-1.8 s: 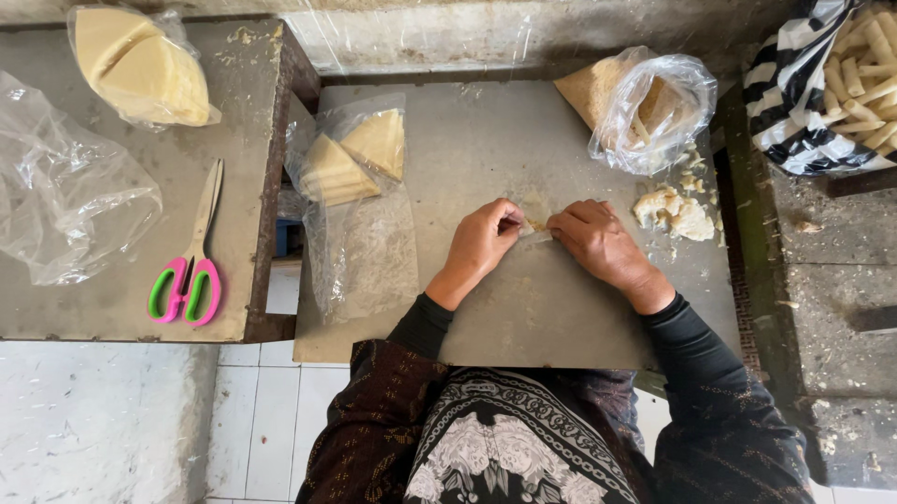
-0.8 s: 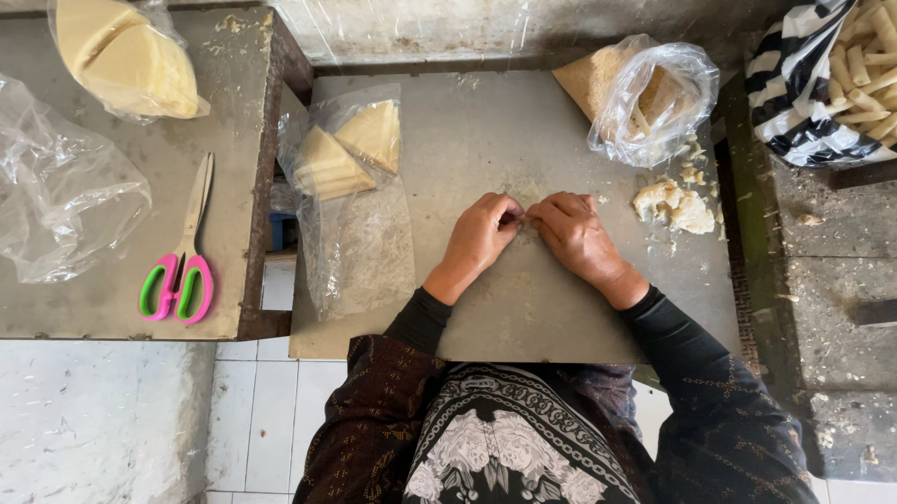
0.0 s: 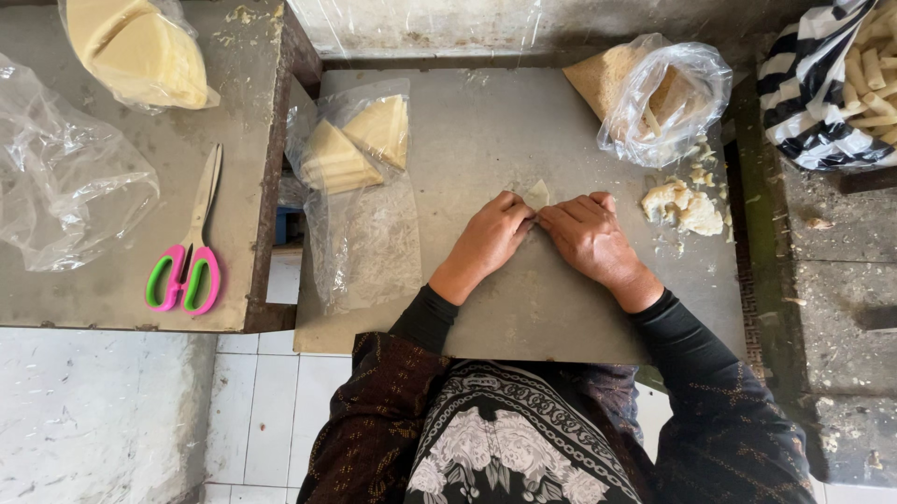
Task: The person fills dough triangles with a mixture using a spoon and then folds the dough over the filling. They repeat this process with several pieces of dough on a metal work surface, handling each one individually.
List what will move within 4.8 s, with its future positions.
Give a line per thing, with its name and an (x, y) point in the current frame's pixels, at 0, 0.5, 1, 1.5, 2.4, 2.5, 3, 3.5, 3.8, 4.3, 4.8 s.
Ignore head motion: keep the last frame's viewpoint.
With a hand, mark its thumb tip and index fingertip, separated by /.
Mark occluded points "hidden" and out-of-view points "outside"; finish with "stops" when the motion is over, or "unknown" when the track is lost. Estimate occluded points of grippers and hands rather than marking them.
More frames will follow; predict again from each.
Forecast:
small rolled dough wrapper: (535, 210) (536, 209) (533, 208) (534, 205) (539, 195) (538, 195) (536, 186) (544, 177) (548, 174) (585, 163) hidden
left hand: (528, 226)/(529, 215) (528, 211)/(530, 206) (530, 200)/(526, 193) (531, 207)/(526, 203) (528, 190)/(526, 192) (528, 189)/(524, 188) (531, 180)/(525, 176) (533, 175)/(532, 168) (537, 175)/(532, 171) (532, 173)/(530, 166) (534, 176)/(528, 159)
right hand: (547, 228)/(543, 213) (548, 212)/(543, 204) (542, 218)/(543, 208) (542, 214)/(544, 204) (546, 199)/(546, 189) (548, 199)/(546, 190) (559, 204)/(548, 173) (571, 187)/(552, 152) (552, 185)/(550, 162) (591, 158)/(594, 153) (876, 39)/outside

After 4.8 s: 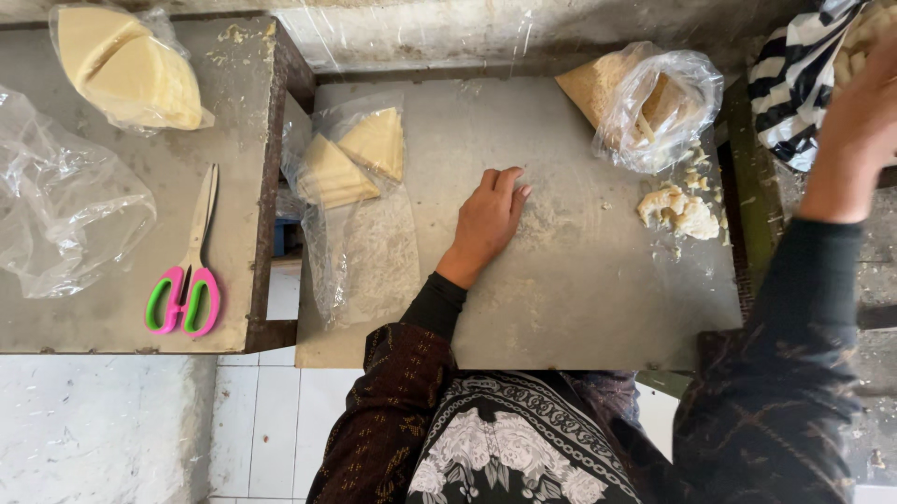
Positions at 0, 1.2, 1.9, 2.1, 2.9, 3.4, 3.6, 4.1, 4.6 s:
left hand: (526, 188)/(519, 171) (546, 183)/(537, 169) (361, 314)/(352, 311) (344, 303)/(333, 284) (398, 298)/(399, 298) (337, 284)/(333, 267) (362, 258)/(360, 243) (362, 177)/(352, 160) (369, 176)/(351, 164)
right hand: (853, 48)/(890, 32) (563, 204)/(564, 196) (562, 214)/(564, 209) (560, 215)/(562, 210) (560, 217)/(561, 212) (555, 221)/(556, 215) stops

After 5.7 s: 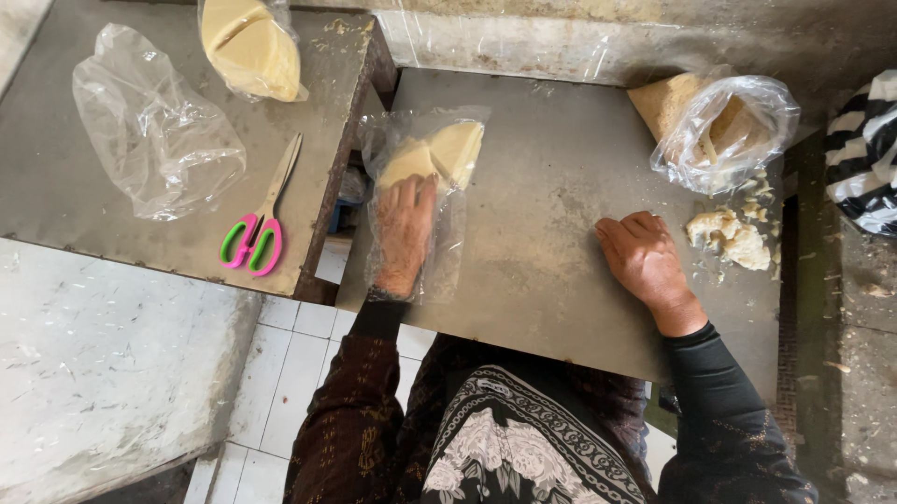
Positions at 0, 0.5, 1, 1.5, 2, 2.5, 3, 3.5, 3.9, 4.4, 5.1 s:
stack of dough triangles: (409, 179) (425, 315) (443, 258) (544, 160) (555, 177) (540, 167) (574, 168) (573, 162) (568, 164) (554, 163) (549, 161)
left hand: (426, 198)/(429, 171) (397, 333)/(410, 310) (402, 249)/(405, 218) (523, 144)/(521, 117) (534, 158)/(534, 136) (530, 159)/(521, 136) (527, 154)/(524, 143) (553, 175)/(563, 161) (551, 171)/(559, 162) (533, 153)/(551, 160) (550, 171)/(558, 160)
right hand: (601, 233)/(603, 227) (592, 231)/(594, 222) (405, 287)/(398, 241) (521, 283)/(506, 259) (577, 171)/(580, 154) (553, 194)/(566, 155) (595, 168)/(590, 156) (582, 172)/(593, 149) (583, 172)/(588, 154) (555, 195)/(557, 169) (565, 183)/(565, 174)

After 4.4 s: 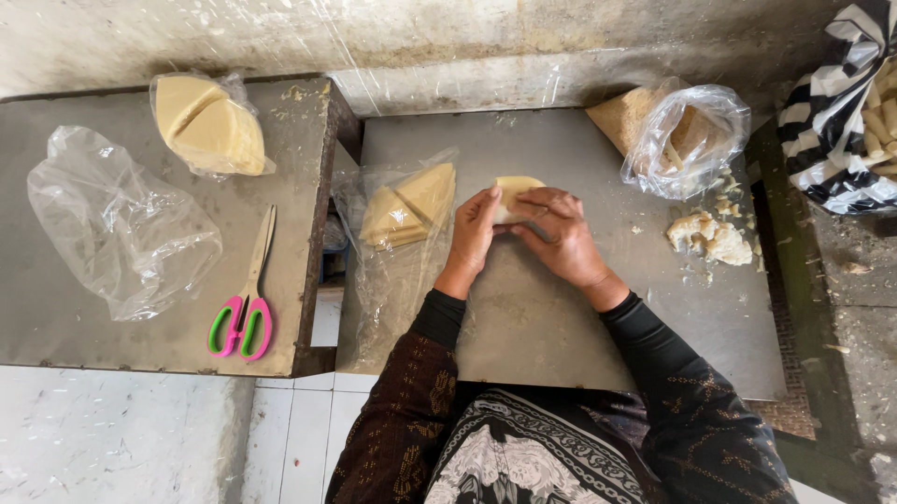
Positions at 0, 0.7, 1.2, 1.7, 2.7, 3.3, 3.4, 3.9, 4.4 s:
stack of dough triangles: (516, 196) (510, 194) (512, 204) (469, 183) (462, 176) stops
thin dough triangle sheet: hidden (520, 198) (546, 195) (545, 127) (489, 141) stops
thin dough triangle sheet: hidden hidden hidden hidden hidden hidden (477, 180) (477, 181) (527, 124)
left hand: (494, 190)/(513, 192) (514, 204)/(519, 191) (501, 196)/(511, 198) (452, 177)/(458, 171) (434, 170)/(451, 172) (460, 173)/(465, 175) (464, 173)/(467, 173) (466, 173)/(470, 174) (444, 167)/(451, 170)
right hand: (521, 228)/(519, 204) (530, 213)/(528, 204) (559, 192)/(557, 188) (552, 126)/(552, 118) (488, 167)/(481, 156) (479, 173)/(480, 166) (487, 171)/(487, 166) (485, 175)/(487, 164) (526, 139)/(524, 137)

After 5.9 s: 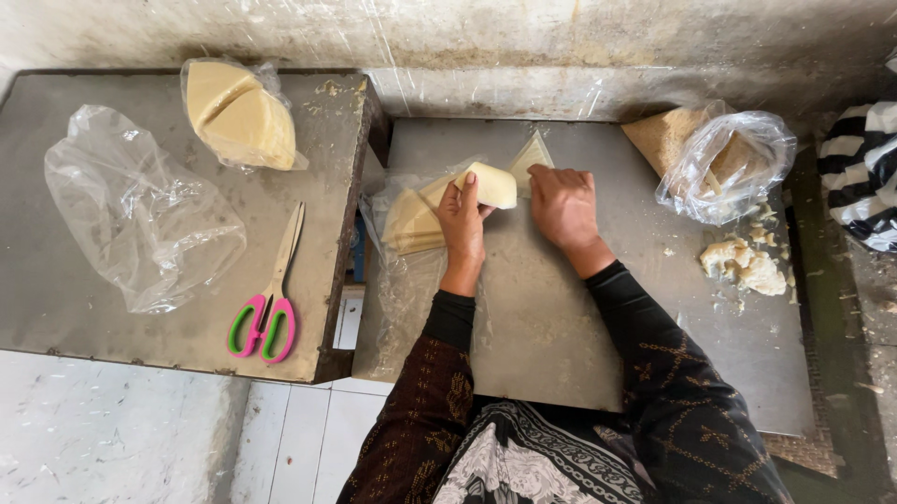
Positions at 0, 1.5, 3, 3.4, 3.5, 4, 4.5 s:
thin dough triangle sheet: hidden (515, 199) (529, 170) stops
thin dough triangle sheet: hidden hidden hidden hidden hidden (506, 193) (562, 166)
left hand: (468, 176)/(479, 176) (497, 180)/(504, 181) (478, 182)/(475, 181) (481, 181)/(478, 180) (482, 180)/(480, 180) (489, 180)/(494, 180) (477, 177)/(482, 180)
right hand: (535, 179)/(531, 169) (521, 182)/(521, 176) (526, 201)/(517, 184) (527, 194)/(521, 185) (537, 180)/(530, 176) (509, 192)/(512, 174) (570, 156)/(570, 150)

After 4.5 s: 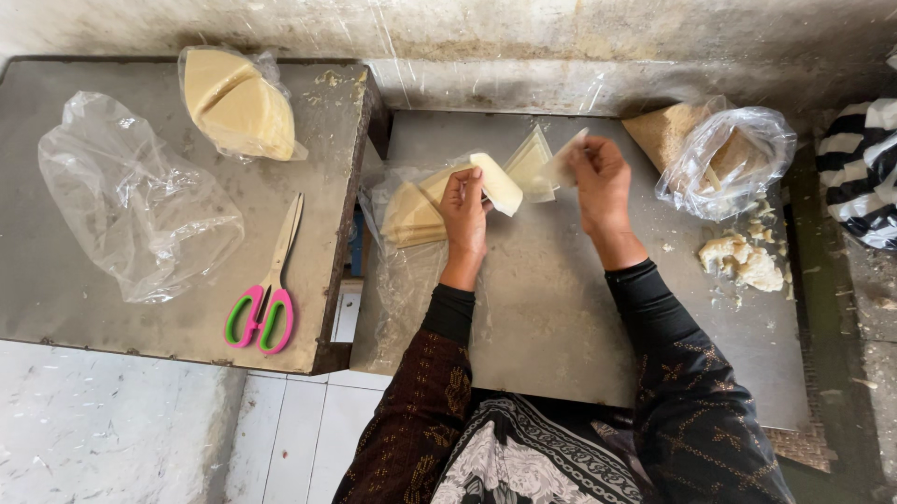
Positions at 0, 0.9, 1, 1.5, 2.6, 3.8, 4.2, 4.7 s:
stack of dough triangles: (496, 183) (486, 184) (486, 184) (487, 184) (508, 178) (477, 182) stops
thin dough triangle sheet: (563, 161) (531, 172) (530, 172) (530, 175) (535, 163) hidden hidden hidden
left hand: (478, 172)/(483, 175) (466, 172)/(471, 177) (465, 172)/(470, 176) (466, 173)/(471, 176) (503, 179)/(508, 180) (453, 174)/(460, 178) stops
right hand: (572, 151)/(572, 145) (523, 205)/(516, 189) (524, 205)/(516, 189) (518, 209)/(518, 205) (514, 194)/(521, 181) (522, 210)/(513, 199) (514, 224)/(506, 212) (513, 222)/(505, 214)

